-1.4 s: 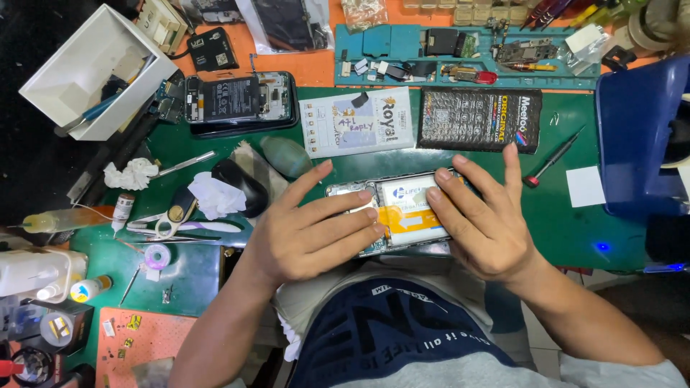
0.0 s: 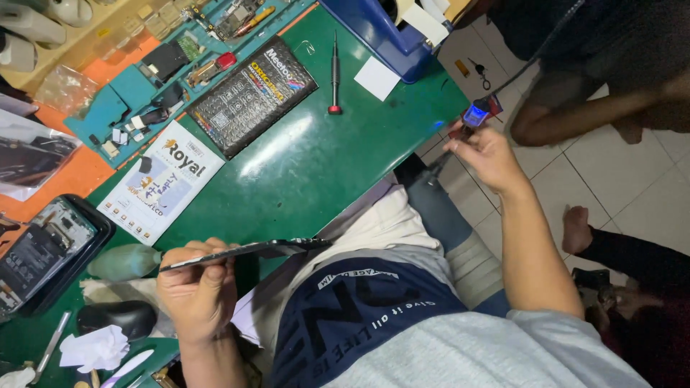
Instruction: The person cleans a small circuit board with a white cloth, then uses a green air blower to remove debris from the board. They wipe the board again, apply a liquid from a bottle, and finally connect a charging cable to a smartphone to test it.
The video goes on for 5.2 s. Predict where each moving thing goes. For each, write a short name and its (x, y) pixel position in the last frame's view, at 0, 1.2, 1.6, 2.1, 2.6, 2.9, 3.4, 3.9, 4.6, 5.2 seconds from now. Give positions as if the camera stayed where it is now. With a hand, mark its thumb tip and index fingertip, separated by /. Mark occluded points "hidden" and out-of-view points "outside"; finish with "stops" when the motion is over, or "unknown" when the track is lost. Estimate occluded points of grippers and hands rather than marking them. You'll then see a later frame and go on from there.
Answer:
smartphone with exposed battery and orange flex cable: (248, 250) (201, 253) (199, 247) (205, 243) (208, 236) (194, 232) (227, 208) (229, 210) (213, 185) (207, 186)
braided multi-head charging cable with blue-lit meter: (468, 125) (217, 94) (216, 96) (235, 103) (267, 116) (290, 116) (320, 83) (324, 86) (307, 77) (301, 77)
left hand: (218, 270)/(202, 259) (165, 264)/(160, 257) (164, 258)/(156, 254) (168, 258)/(162, 255) (172, 253)/(164, 253) (170, 251)/(157, 233) (206, 237)/(202, 227) (202, 235)/(193, 220) (191, 227)/(158, 212) (178, 226)/(137, 212)
right hand: (451, 145)/(451, 133) (249, 203)/(247, 181) (233, 203)/(234, 186) (238, 199)/(237, 184) (248, 199)/(251, 185) (257, 193)/(260, 179) (279, 172)/(279, 153) (279, 172)/(280, 150) (259, 153)/(258, 133) (256, 151)/(257, 133)

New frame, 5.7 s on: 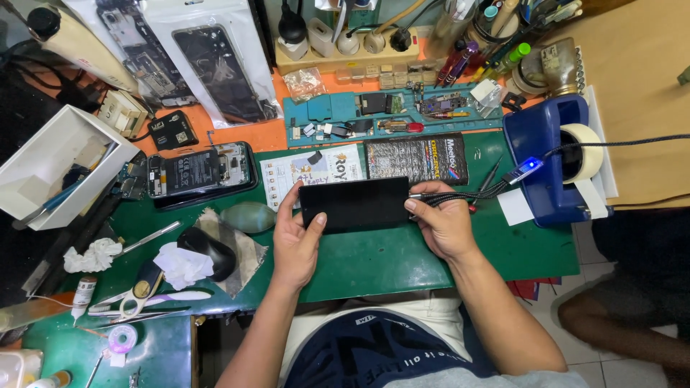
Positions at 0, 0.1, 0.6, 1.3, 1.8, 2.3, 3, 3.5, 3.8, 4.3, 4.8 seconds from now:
smartphone with exposed battery and orange flex cable: (355, 205) (355, 205) (355, 203) (355, 203) (354, 203) (354, 203) (354, 203) (353, 203) (355, 203) (366, 241) (367, 253)
braided multi-head charging cable with blue-lit meter: (503, 184) (503, 184) (503, 184) (503, 184) (503, 182) (501, 181) (502, 181) (502, 182) (502, 182) (516, 193) (519, 204)
left hand: (318, 222)/(296, 193) (317, 223)/(296, 193) (316, 216)/(293, 185) (315, 217)/(293, 185) (313, 216)/(290, 184) (316, 216)/(291, 184) (318, 214)/(294, 183) (315, 216)/(290, 183) (318, 221)/(295, 191) (341, 245)/(340, 242) (322, 271)/(336, 270)
right hand: (407, 203)/(415, 190) (407, 203)/(415, 190) (406, 202)/(415, 189) (407, 202)/(415, 189) (407, 203)/(415, 190) (406, 201)/(414, 189) (406, 200)/(414, 187) (406, 201)/(414, 189) (406, 202)/(414, 189) (421, 238)/(430, 223) (436, 254)/(442, 245)

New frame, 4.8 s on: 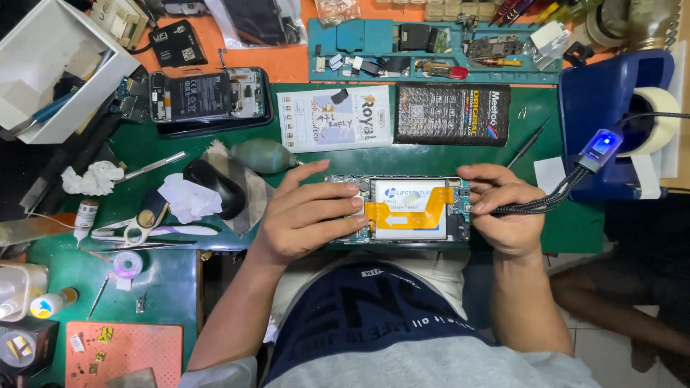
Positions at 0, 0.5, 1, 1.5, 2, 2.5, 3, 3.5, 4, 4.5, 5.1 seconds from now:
smartphone with exposed battery and orange flex cable: (397, 210) (398, 215) (389, 181) (388, 179) (369, 166) (373, 168) (374, 172) (371, 170) (375, 174) (358, 172) (315, 208)
braided multi-head charging cable with blue-lit meter: (580, 175) (580, 176) (567, 177) (562, 176) (533, 184) (546, 186) (540, 197) (532, 183) (532, 182) (539, 187) (530, 194)
left hand: (352, 226)/(366, 226) (342, 229)/(363, 222) (352, 192)/(350, 178) (356, 191)/(352, 174) (334, 159)/(334, 154) (336, 159)/(336, 158) (336, 158)/(338, 158) (335, 157)/(337, 159) (337, 161)/(339, 161) (311, 156)/(309, 135) (289, 165)/(334, 130)
right hand: (467, 219)/(477, 210) (472, 221)/(477, 212) (450, 190)/(458, 183) (449, 189)/(456, 180) (437, 224)/(428, 206) (452, 194)/(452, 177) (446, 201)/(444, 191) (438, 195)/(440, 189) (442, 202)/(443, 200) (445, 209)/(451, 205) (331, 320)/(376, 287)

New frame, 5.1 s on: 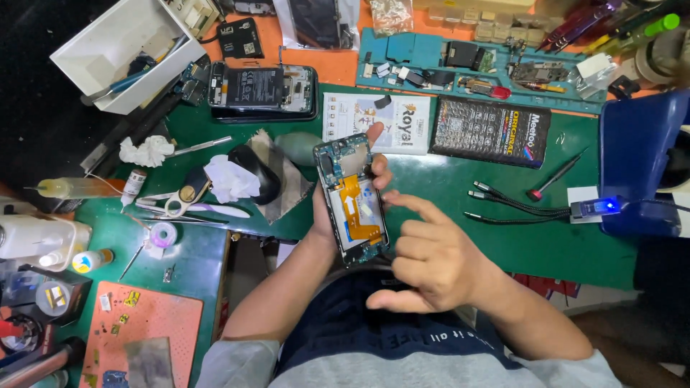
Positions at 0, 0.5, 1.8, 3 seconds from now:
smartphone with exposed battery and orange flex cable: (353, 200) (368, 218) (377, 238) (389, 127)
left hand: (335, 155)/(380, 129) (356, 172)/(411, 155) (342, 177)/(432, 194) (370, 153)/(388, 81)
right hand: (364, 300)/(408, 277) (343, 306)/(386, 266) (410, 218)/(413, 185) (429, 148)/(444, 133)

